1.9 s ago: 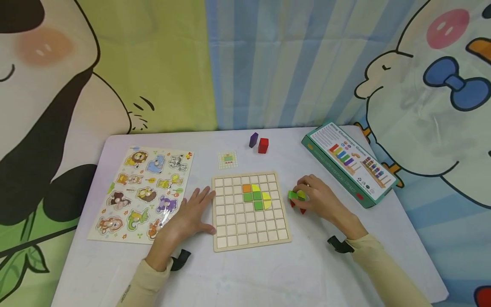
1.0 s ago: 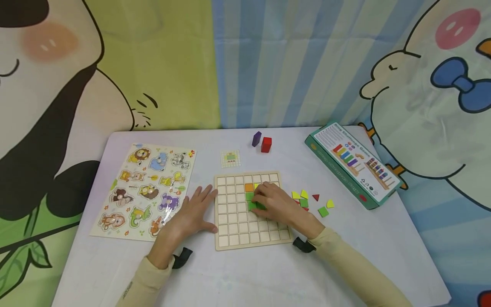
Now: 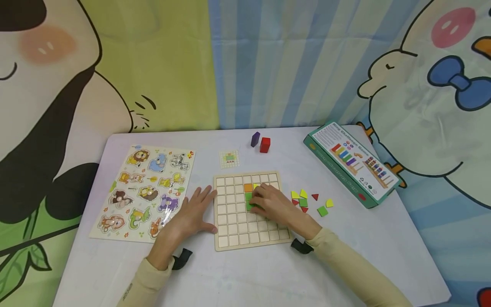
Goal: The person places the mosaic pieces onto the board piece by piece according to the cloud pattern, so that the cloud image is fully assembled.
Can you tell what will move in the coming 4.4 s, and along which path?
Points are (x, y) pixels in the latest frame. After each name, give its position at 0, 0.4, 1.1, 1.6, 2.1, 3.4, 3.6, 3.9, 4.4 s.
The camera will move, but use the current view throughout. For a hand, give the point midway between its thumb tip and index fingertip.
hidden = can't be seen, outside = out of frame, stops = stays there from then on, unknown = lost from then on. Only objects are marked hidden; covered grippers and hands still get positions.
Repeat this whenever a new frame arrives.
yellow trapezoid tile: (303, 194) (303, 194) (303, 194) (302, 194) (302, 193) (240, 185) stops
right hand: (248, 209) (251, 207) (300, 197) (302, 196) (301, 195) (240, 187) stops

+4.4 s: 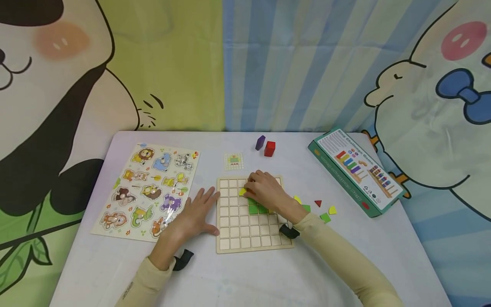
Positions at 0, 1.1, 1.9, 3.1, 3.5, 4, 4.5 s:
green square tile: (325, 218) (325, 218) (327, 216) (305, 200) (254, 197) (245, 199) (243, 200)
right hand: (242, 193) (307, 195) (325, 219) (305, 205) (255, 199) (243, 201) (242, 203)

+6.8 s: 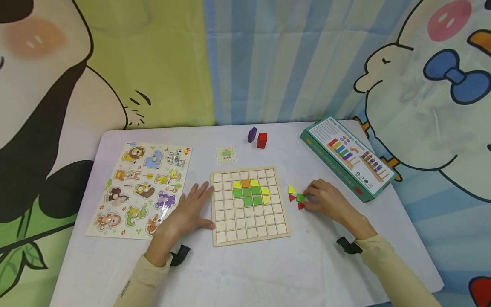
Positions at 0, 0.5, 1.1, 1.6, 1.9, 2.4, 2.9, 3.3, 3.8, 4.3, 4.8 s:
green square tile: (300, 198) (285, 189) (242, 200) (239, 202) stops
right hand: (303, 202) (287, 194) (242, 203) (240, 205) (240, 204) (236, 209) (240, 209) (241, 208) (271, 188) (292, 196) (289, 190)

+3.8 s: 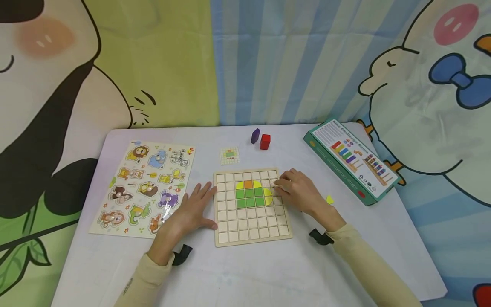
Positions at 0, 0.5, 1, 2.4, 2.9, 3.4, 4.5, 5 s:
yellow trapezoid tile: (294, 192) (294, 192) (291, 188) (231, 195) stops
yellow quarter-circle tile: (330, 200) (330, 200) (330, 200) (330, 200) (330, 200) hidden (330, 199) (317, 188)
right hand: (274, 190) (294, 198) (292, 191) (229, 197) (232, 196) (279, 183) (330, 206) (317, 194)

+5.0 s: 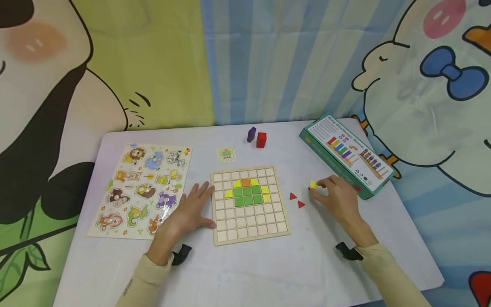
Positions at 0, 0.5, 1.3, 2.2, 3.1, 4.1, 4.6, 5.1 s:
yellow quarter-circle tile: (313, 184) (249, 187) (229, 201) stops
red triangle tile: (292, 196) (292, 196) (292, 196) (292, 196) (292, 196) (291, 193) (248, 202) (240, 213)
right hand: (313, 190) (250, 190) (229, 204) (234, 201) (293, 199) (289, 196) (247, 205) (237, 214)

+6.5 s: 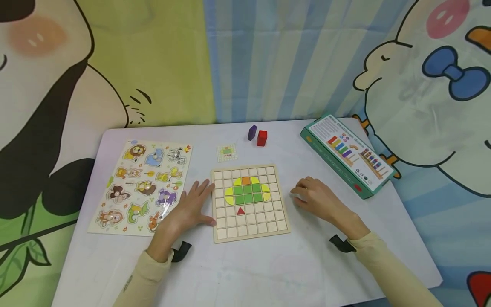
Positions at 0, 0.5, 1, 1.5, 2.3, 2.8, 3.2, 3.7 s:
red triangle tile: hidden (300, 203) (295, 198) (253, 206) (250, 210) stops
right hand: (291, 199) (299, 205) (294, 201) (251, 207) (247, 213) (248, 212) (258, 207) (306, 190)

